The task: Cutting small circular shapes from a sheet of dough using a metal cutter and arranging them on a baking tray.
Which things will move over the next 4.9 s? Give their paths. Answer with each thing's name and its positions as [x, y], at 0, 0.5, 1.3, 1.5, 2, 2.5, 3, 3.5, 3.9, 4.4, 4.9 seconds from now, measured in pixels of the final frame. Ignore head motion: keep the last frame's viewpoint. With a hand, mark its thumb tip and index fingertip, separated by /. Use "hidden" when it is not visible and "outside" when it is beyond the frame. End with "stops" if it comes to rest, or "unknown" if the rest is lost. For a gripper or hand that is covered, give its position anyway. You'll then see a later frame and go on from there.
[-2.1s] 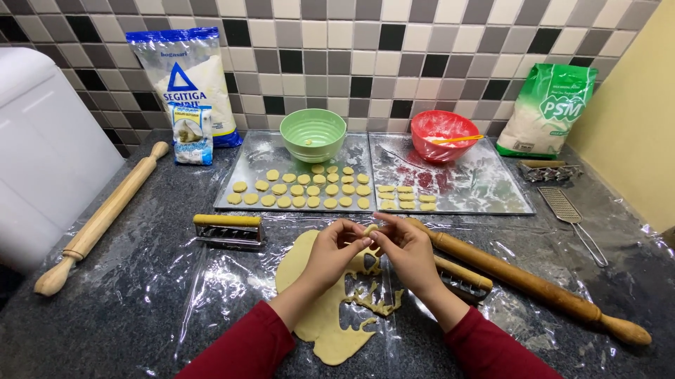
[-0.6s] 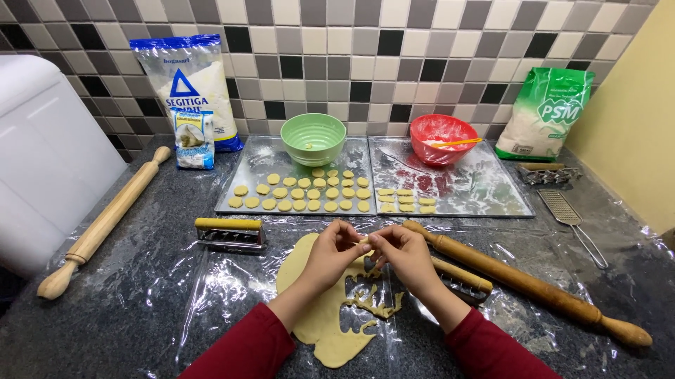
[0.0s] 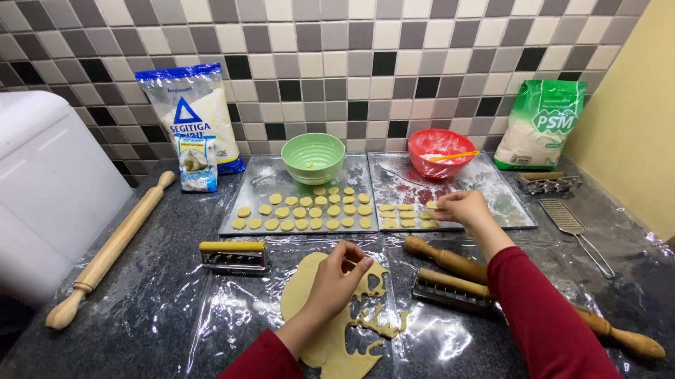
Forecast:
metal dough cutter with brown wooden handle: [454, 292] [454, 292] [454, 292] [441, 288] [375, 241] [378, 274] [378, 278] stops
left hand: [370, 259]/[364, 260] [373, 262]/[368, 263] [344, 236]/[344, 243] [346, 248]/[345, 220] [342, 256]/[341, 254] [351, 274]/[344, 256] stops
right hand: [437, 203]/[436, 204] [429, 203]/[428, 207] [427, 248]/[423, 233] [441, 299]/[433, 273] [378, 233]/[375, 219] [378, 264]/[365, 254] [377, 273]/[366, 261] [379, 274]/[373, 264] [380, 278]/[372, 270] stops

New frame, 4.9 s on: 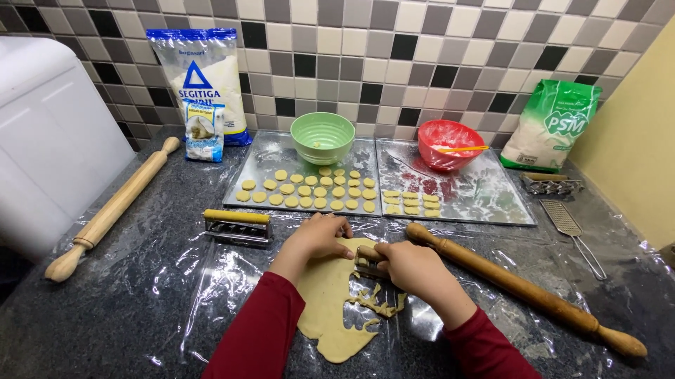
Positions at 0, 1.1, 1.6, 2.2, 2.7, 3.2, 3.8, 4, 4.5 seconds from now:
metal dough cutter with brown wooden handle: [382, 264] [420, 250] [438, 251] stops
left hand: [353, 259]/[349, 238] [353, 254]/[353, 236] [362, 249]/[354, 242] [360, 236]/[358, 233] [362, 237]/[359, 231] [367, 258]/[358, 256] [367, 261]/[359, 258] [367, 263]/[361, 259] [364, 258]/[360, 257]
right hand: [382, 267]/[376, 258] [412, 242]/[410, 237] [371, 249]/[366, 231] [366, 252]/[363, 244] [368, 258]/[364, 238] [372, 250]/[367, 233] [366, 254]/[370, 233] [365, 256]/[367, 235] [367, 263]/[364, 258]

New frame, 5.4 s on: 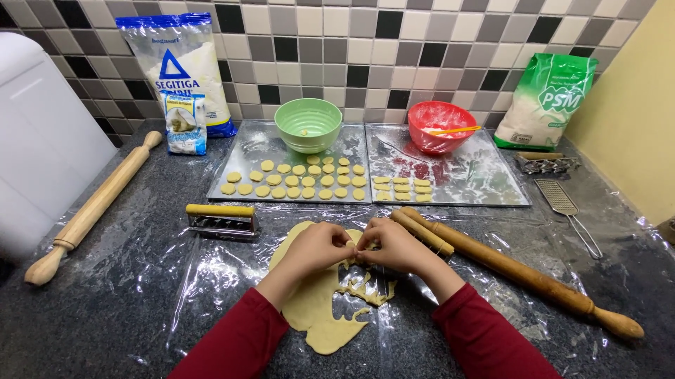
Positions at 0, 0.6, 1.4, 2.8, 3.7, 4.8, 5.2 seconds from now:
small oblong dough piece: [355, 251] [355, 248] [355, 253] [354, 212] [359, 213] [365, 213] [370, 218]
left hand: [356, 253]/[351, 250] [353, 250]/[350, 244] [349, 251]/[352, 251] [352, 223]/[349, 205] [364, 222]/[360, 203] [360, 220]/[361, 210] [362, 227]/[356, 205]
right hand: [360, 257]/[362, 255] [360, 259]/[356, 248] [362, 262]/[366, 259] [362, 221]/[361, 194] [368, 214]/[370, 189] [368, 214]/[368, 203] [371, 216]/[372, 208]

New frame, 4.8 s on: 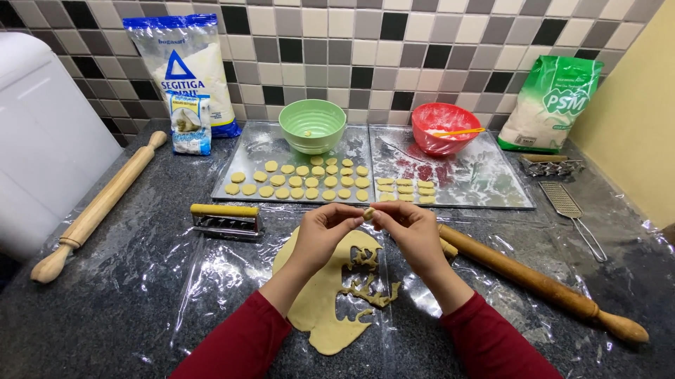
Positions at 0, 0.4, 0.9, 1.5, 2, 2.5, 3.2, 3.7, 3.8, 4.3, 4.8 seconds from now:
metal dough cutter with brown wooden handle: [446, 248] [446, 248] [446, 248] [446, 248] [446, 248] [407, 245] [382, 244] [428, 247] [451, 259] stops
small oblong dough piece: [368, 214] [373, 219] [443, 199] stops
ragged dough scraps: [371, 295] [371, 295] [371, 295] [371, 295] [371, 295] [371, 295] [371, 295] [371, 295] [371, 295] [372, 297] [359, 287]
left hand: [363, 221]/[364, 211] [365, 228]/[359, 206] [363, 227]/[363, 216] [362, 228]/[364, 220] [344, 219]/[346, 213] [331, 238]/[332, 228] [329, 237]/[330, 231] [328, 237]/[329, 231] [328, 237]/[329, 230] [355, 255]/[362, 251] [349, 271]/[352, 270]
right hand: [371, 216]/[371, 204] [374, 217]/[375, 209] [446, 196]/[447, 193] [441, 197]/[443, 198] [440, 187]/[440, 180] [409, 238]/[407, 217] [389, 243]/[383, 229] [410, 242]/[402, 232] [382, 262]/[361, 259] [381, 273]/[379, 278] [354, 306]/[352, 294]

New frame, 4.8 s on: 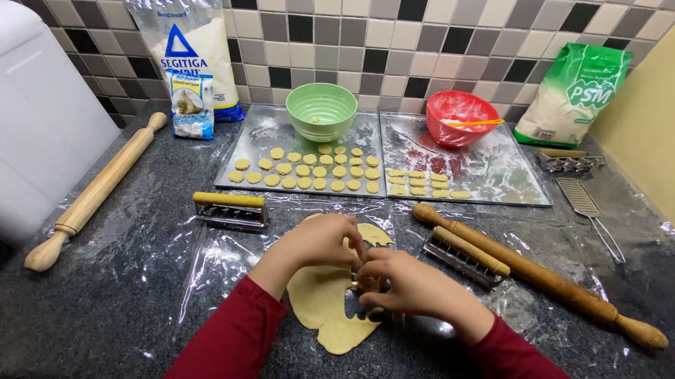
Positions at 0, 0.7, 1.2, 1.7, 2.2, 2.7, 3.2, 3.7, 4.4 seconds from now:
ragged dough scraps: [369, 284] [387, 296] [392, 287] [397, 278] hidden hidden hidden hidden hidden
tiny dough trimming: hidden [372, 313] [372, 313] [372, 313] [372, 313] [372, 313] [372, 313] [372, 313] [347, 316]
left hand: [358, 266]/[361, 265] [346, 283]/[343, 285] [352, 272]/[353, 272] [366, 253]/[369, 249] [341, 192]/[358, 217] [276, 91]/[285, 123] [310, 61]/[281, 69] [364, 232]/[366, 217] [346, 319]/[335, 298]
right hand: [363, 303]/[361, 290] [398, 294]/[406, 296] [396, 284]/[397, 291] [403, 283]/[399, 276] [357, 270]/[341, 234] [392, 235]/[384, 216] [393, 221]/[388, 210] [375, 261]/[381, 259] [382, 272]/[383, 272]

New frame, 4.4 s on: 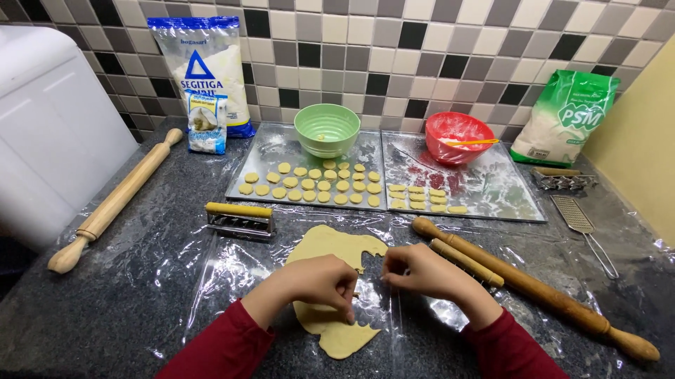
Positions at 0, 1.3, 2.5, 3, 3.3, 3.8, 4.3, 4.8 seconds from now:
metal dough cutter with brown wooden handle: [465, 266] [465, 266] [465, 266] [465, 266] [460, 267] [389, 236] [378, 257] [379, 256]
tiny dough trimming: [351, 319] [372, 253] hidden hidden hidden hidden hidden hidden
left hand: [350, 322]/[340, 302] [374, 263]/[374, 245] [306, 132]/[325, 109] [359, 174]/[347, 147] [339, 249]/[340, 235] [344, 275]/[345, 234] stops
right hand: [385, 279]/[386, 279] [373, 254]/[377, 250] [379, 258]/[362, 259] [421, 223]/[420, 208] [452, 269]/[454, 242] [383, 229]/[384, 220] [379, 256]/[370, 240] [379, 253]/[372, 240]

